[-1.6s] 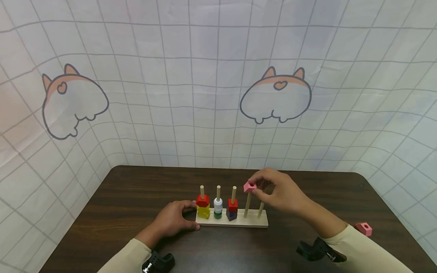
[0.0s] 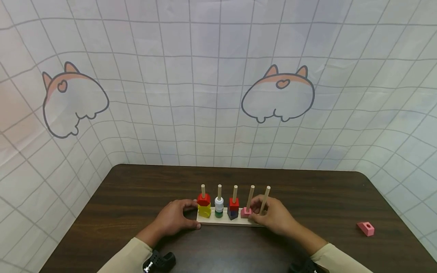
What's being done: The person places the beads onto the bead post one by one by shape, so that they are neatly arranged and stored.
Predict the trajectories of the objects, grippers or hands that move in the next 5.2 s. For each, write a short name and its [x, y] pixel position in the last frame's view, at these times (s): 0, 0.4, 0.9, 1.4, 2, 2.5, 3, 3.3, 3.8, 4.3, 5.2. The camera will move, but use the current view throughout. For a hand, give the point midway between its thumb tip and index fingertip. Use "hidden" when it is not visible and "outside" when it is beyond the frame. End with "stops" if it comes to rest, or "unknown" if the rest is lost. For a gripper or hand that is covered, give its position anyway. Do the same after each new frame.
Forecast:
pink trapezoid bead: [367, 228] [367, 228] [367, 228] [367, 228] [367, 228] [364, 224] [347, 220] [326, 217] [297, 204] [290, 193] [276, 182]
right hand: [247, 209] [249, 209] [278, 209] [316, 209] [346, 213] [354, 216] [340, 216] [320, 214] [296, 203] [288, 192] [273, 181]

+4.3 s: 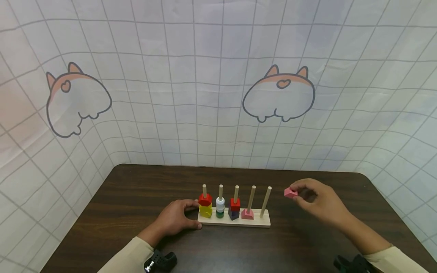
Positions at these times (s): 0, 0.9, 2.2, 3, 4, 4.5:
pink trapezoid bead: [290, 193] [276, 182] [252, 187] [250, 199] [247, 210] [248, 210]
right hand: [289, 193] [273, 182] [253, 186] [251, 194] [249, 206] [257, 202]

